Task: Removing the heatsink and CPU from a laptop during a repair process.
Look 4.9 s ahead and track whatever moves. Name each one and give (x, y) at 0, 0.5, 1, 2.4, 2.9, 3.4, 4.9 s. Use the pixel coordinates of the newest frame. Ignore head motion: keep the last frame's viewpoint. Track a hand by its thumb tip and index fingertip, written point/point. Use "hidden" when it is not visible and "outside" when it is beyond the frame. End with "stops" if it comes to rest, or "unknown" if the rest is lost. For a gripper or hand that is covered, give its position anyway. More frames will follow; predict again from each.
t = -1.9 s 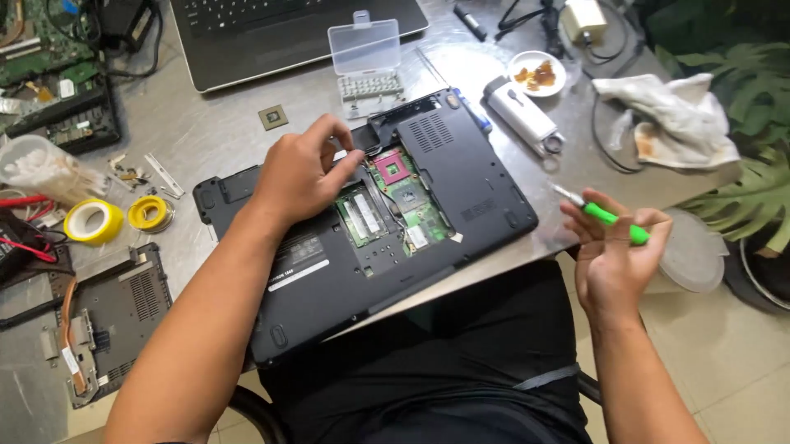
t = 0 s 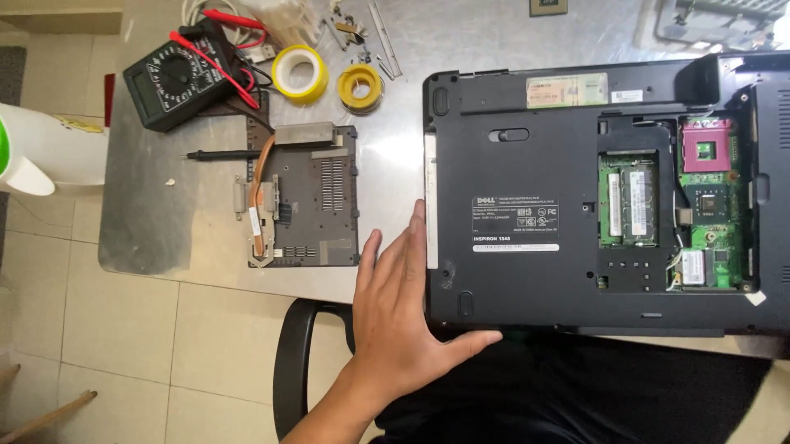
green-handled screwdriver: hidden hidden outside (665, 280) (665, 288) (685, 292) outside
left hand: (502, 334)/(415, 210) (508, 343)/(451, 201) (514, 287)/(491, 205) (588, 305)/(588, 208) (642, 297)/(671, 267) (639, 286)/(661, 266) (715, 87)/(693, 90)

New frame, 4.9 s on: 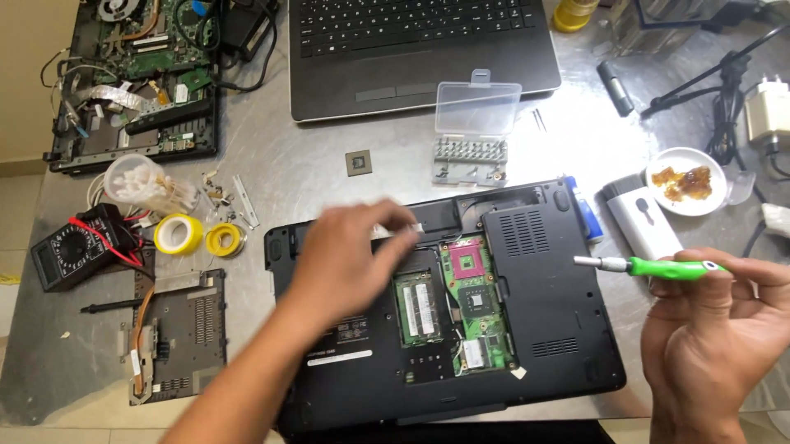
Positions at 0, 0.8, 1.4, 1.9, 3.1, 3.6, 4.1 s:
green-handled screwdriver: (654, 268) (661, 258) (240, 364) (188, 363) (228, 416) outside (526, 400)
small metal screwdriver bit: (416, 228) (406, 174) stops
thin dark screwdriver bit: hidden hidden hidden hidden (296, 345) (331, 384) (443, 384)
left hand: (419, 237)/(416, 236) (388, 170)/(393, 151) (216, 336)/(251, 321) (193, 356)/(184, 321) (245, 409)/(247, 384) outside (364, 303)/(362, 269)
right hand: (714, 268)/(731, 269) (711, 270)/(724, 282) (389, 346)/(385, 315) (236, 231)/(235, 220) (270, 392)/(259, 386) outside/(392, 434) (534, 420)/(544, 389)

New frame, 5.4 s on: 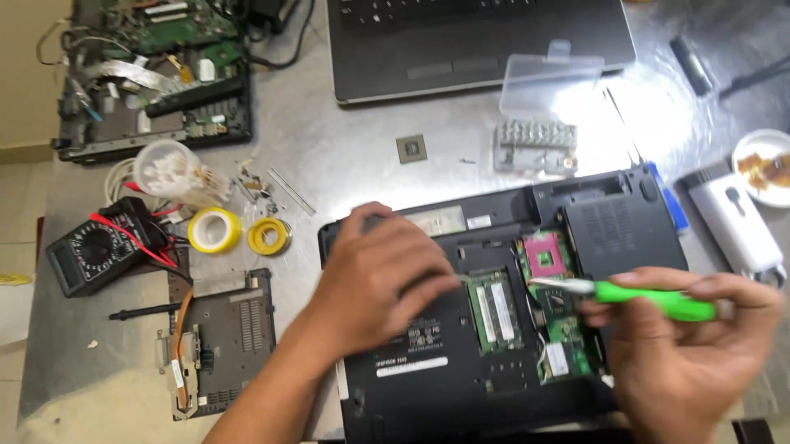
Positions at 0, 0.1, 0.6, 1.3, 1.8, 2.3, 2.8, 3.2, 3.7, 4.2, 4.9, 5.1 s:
green-handled screwdriver: (630, 295) (678, 264) (728, 223) (737, 263) (725, 272) (751, 242) outside (746, 136) (735, 142) (733, 151) (685, 165) (686, 167)
small metal screwdriver bit: (467, 160) (467, 160) (467, 160) (539, 201) (634, 255) hidden hidden hidden hidden hidden hidden (447, 147)
left hand: (457, 282)/(451, 273) (423, 236)/(414, 231) (435, 177)/(430, 166) (612, 238)/(627, 201) (630, 264)/(671, 199) (509, 177)/(524, 127) (448, 149)/(461, 129) (508, 129)/(523, 96) (504, 125)/(534, 88) (498, 111)/(540, 69) (600, 115)/(600, 64) (606, 116)/(604, 67)
right hand: (633, 289)/(700, 297) (693, 258)/(742, 264) (735, 221)/(775, 228) (728, 269)/(778, 261) (717, 280)/(764, 265) (736, 251)/(786, 236) (781, 114)/outside (729, 141)/(769, 131) (721, 145)/(755, 139) (712, 146)/(755, 141) (666, 170)/(714, 158) (666, 173)/(716, 160)

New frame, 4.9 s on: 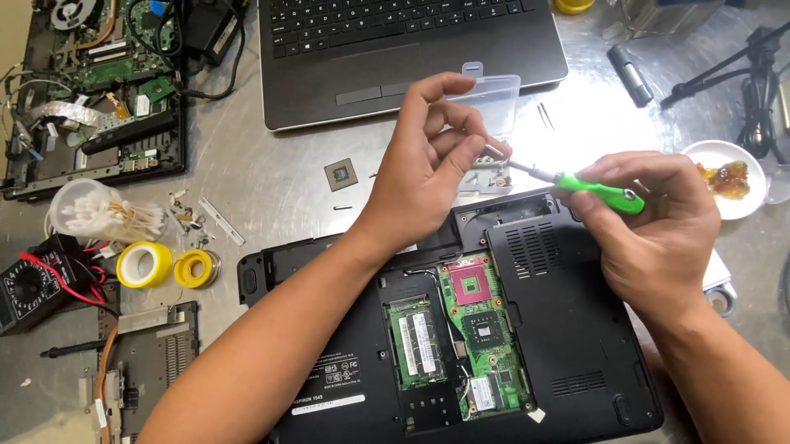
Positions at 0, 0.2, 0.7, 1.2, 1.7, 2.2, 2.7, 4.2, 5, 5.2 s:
green-handled screwdriver: (585, 187) (584, 188) (618, 171) (594, 289) (510, 306) (452, 227) (399, 205) (334, 216) stops
long blue-handled screwdriver: (601, 219) (601, 219) (601, 219) (601, 219) (601, 219) (601, 219) (601, 219) (558, 403) outside outside
left hand: (481, 141)/(472, 89) (487, 141)/(478, 91) (498, 168)/(507, 166) (366, 301)/(367, 286) (396, 326)/(396, 320) (382, 217)/(389, 220) (332, 227)/(337, 213) (357, 377)/(376, 328) outside outside/(381, 443)
right hand: (570, 192)/(610, 179) (568, 196)/(611, 182) (609, 189)/(604, 171) (598, 307)/(588, 283) (507, 340)/(539, 328) (434, 249)/(433, 228) (405, 231)/(411, 218) (582, 406)/(568, 343) outside outside

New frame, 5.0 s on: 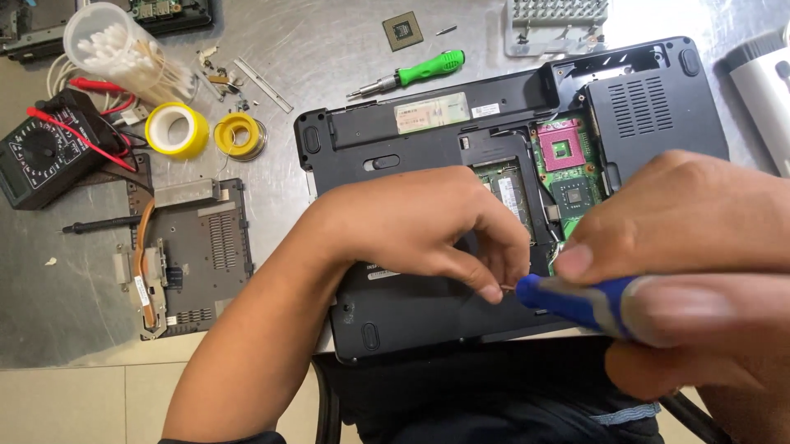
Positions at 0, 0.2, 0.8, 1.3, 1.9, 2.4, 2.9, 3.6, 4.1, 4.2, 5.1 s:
long blue-handled screwdriver: (580, 302) (561, 301) (557, 298) (556, 305) (574, 305) (568, 292) (579, 289) (576, 277) (556, 292) (555, 287) (558, 276)
left hand: (499, 305)/(507, 290) (491, 307)/(520, 284) (509, 319)/(549, 292) (502, 322)/(527, 276) (504, 308)/(518, 285) (511, 325)/(535, 268) (518, 309)/(539, 261) (509, 314)/(515, 254) (425, 238)/(422, 126) (424, 240)/(425, 127) (421, 238)/(422, 139)
right hand: (634, 364)/(600, 267) (652, 351)/(619, 273) (612, 350)/(595, 313) (609, 344)/(591, 273) (656, 334)/(599, 342) (634, 341)/(598, 293) (666, 363)/(620, 307) (604, 326)/(637, 281) (613, 366)/(619, 316) (632, 329)/(621, 293) (621, 297)/(605, 267)

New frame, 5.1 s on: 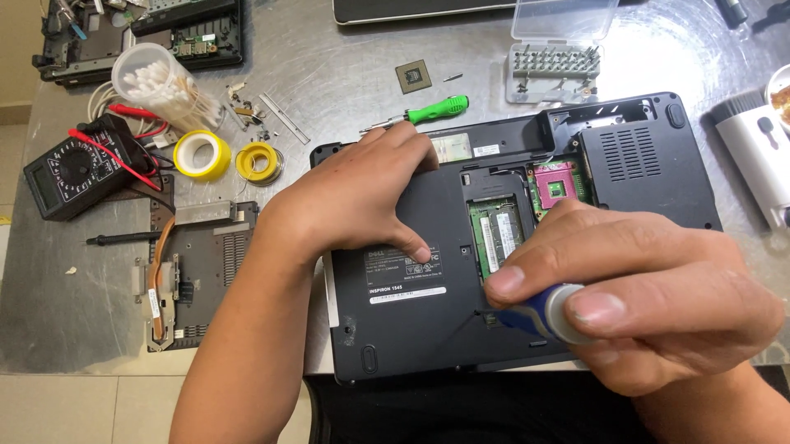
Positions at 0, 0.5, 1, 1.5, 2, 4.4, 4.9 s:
long blue-handled screwdriver: (537, 312) (541, 307) (538, 302) (538, 306) (544, 310) hidden outside
left hand: (422, 269)/(426, 176) (424, 268)/(426, 177) (424, 267)/(426, 176) (425, 267)/(427, 176) (423, 267)/(427, 175) (514, 84)/(537, 65) (650, 280)/(706, 224)
right hand: (596, 334)/(578, 307) (547, 359)/(571, 304) (587, 374)/(574, 286) (572, 338)/(591, 293) (588, 344)/(595, 295) unknown

